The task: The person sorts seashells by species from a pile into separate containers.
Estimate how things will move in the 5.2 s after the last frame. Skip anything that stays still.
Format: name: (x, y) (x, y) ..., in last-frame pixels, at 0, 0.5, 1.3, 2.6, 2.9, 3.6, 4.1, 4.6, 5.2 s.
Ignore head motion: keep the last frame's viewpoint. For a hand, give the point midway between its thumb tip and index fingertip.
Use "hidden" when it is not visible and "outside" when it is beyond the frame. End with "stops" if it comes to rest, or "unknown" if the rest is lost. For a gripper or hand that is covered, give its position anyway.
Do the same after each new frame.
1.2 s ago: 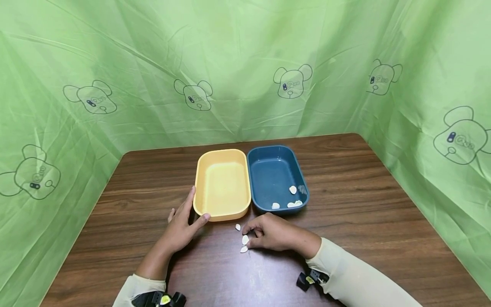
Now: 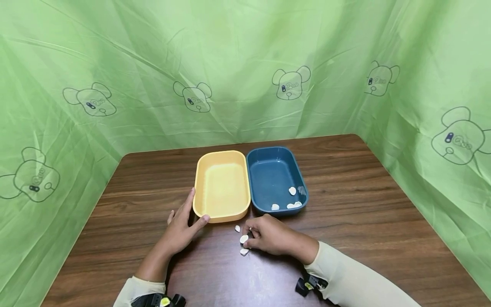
round white seashell: (244, 240) (245, 232) (260, 207) (270, 195) stops
right hand: (243, 246) (245, 238) (258, 211) (275, 188) (275, 190) (252, 236) (251, 242) (269, 248) (273, 249)

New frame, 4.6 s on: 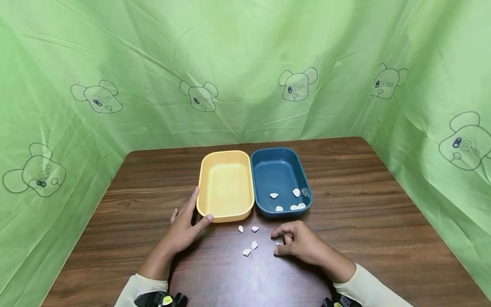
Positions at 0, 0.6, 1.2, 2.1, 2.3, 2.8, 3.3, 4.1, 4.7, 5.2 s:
tiny pale seashell: (278, 244) (278, 244) (278, 244) (278, 244) (277, 243) (275, 239) (269, 231) (245, 201) (242, 212) (242, 212)
right hand: (272, 249) (276, 250) (277, 250) (277, 250) (275, 249) (273, 244) (267, 237) (243, 204) (238, 194) (242, 200)

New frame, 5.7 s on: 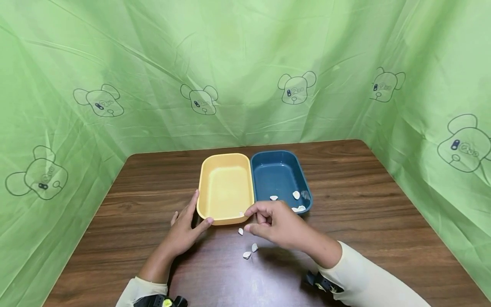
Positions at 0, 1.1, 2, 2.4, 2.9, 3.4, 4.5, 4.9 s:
small pointed white seashell: (254, 247) (254, 247) (254, 247) (254, 247) (255, 248) (255, 247) (258, 235) (255, 225)
right hand: (243, 228) (256, 248) (255, 251) (253, 251) (252, 252) (252, 252) (254, 241) (251, 231)

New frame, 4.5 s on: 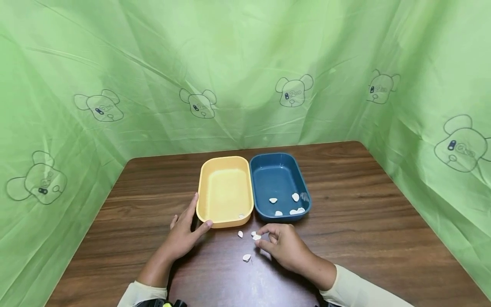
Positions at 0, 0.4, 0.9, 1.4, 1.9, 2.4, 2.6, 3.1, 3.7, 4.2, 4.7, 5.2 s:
small pointed white seashell: (257, 237) (254, 227) (242, 209) (236, 194) (241, 201) (246, 208) stops
right hand: (253, 243) (250, 233) (238, 212) (232, 195) (230, 184) (234, 186) (235, 192) (238, 211) (250, 236) (253, 243) (254, 240) (254, 236)

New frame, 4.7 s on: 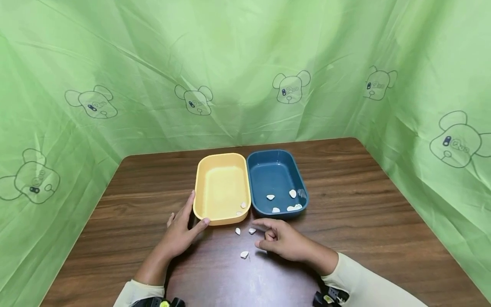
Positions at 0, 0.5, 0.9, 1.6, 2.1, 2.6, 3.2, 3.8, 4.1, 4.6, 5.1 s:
small pointed white seashell: (252, 231) (252, 231) (252, 231) (252, 231) (253, 233) (253, 234) (253, 236) (255, 234) (254, 231) (252, 215) (246, 186)
right hand: (252, 238) (252, 233) (251, 234) (249, 236) (250, 236) (249, 240) (250, 242) (252, 241) (251, 237) (248, 219) (242, 189)

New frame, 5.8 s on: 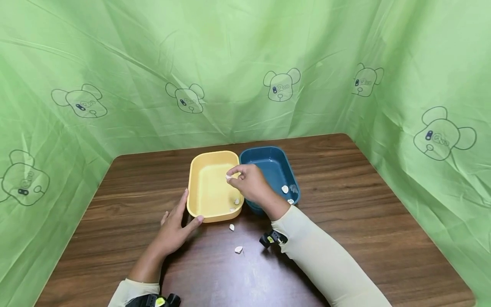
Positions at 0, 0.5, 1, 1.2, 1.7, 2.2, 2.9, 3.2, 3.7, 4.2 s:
small pointed white seashell: (229, 177) (236, 198) stops
right hand: (224, 180) (225, 181) (224, 204) (224, 223) (230, 244) (236, 247) (238, 249) (237, 253) stops

